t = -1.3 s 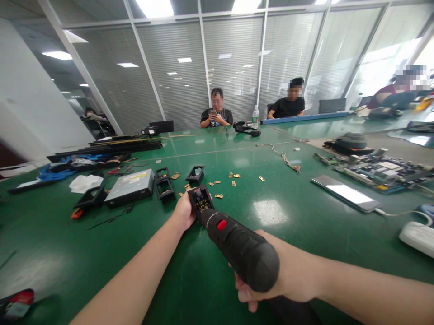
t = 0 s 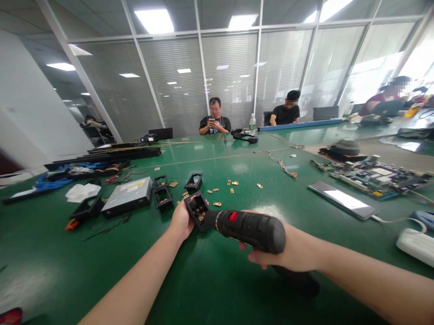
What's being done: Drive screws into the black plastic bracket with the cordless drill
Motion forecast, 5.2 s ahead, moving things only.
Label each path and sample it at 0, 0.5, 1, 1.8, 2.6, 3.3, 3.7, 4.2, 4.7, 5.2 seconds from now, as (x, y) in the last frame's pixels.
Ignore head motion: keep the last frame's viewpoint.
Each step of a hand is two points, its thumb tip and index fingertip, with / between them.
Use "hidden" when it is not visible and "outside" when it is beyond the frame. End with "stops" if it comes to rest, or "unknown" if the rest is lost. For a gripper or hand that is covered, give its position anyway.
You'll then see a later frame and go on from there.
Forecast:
black cordless drill with red switch: (255, 233) (238, 244) (229, 260) (233, 256) (240, 252) (239, 250) (237, 249) (235, 248) (239, 245) (237, 249)
right hand: (251, 267)/(230, 221) (225, 302)/(211, 247) outside/(223, 301) outside/(230, 295) (244, 320)/(238, 291) (242, 315)/(233, 283) (243, 313)/(231, 285) (244, 313)/(230, 286) (247, 310)/(224, 271) (246, 314)/(230, 276)

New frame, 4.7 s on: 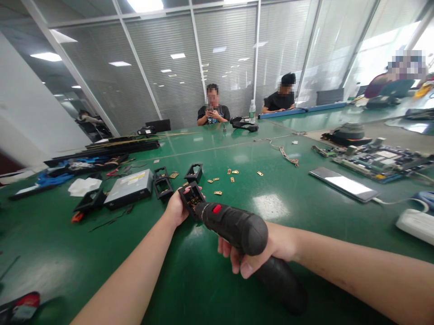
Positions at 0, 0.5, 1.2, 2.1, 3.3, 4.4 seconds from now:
right hand: (248, 288)/(225, 255) (246, 292)/(231, 258) (246, 298)/(232, 261) (245, 292)/(235, 258) stops

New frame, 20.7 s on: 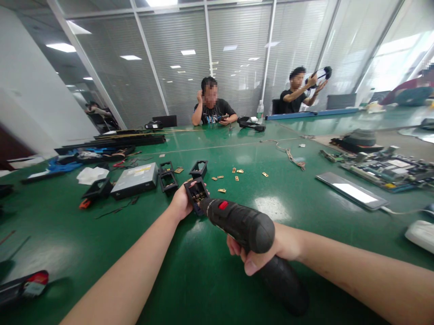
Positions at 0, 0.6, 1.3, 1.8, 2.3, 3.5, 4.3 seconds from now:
left hand: (196, 183)/(204, 183) (195, 183)/(204, 185) (195, 182)/(201, 183) (196, 183)/(199, 184) (195, 182)/(197, 184) stops

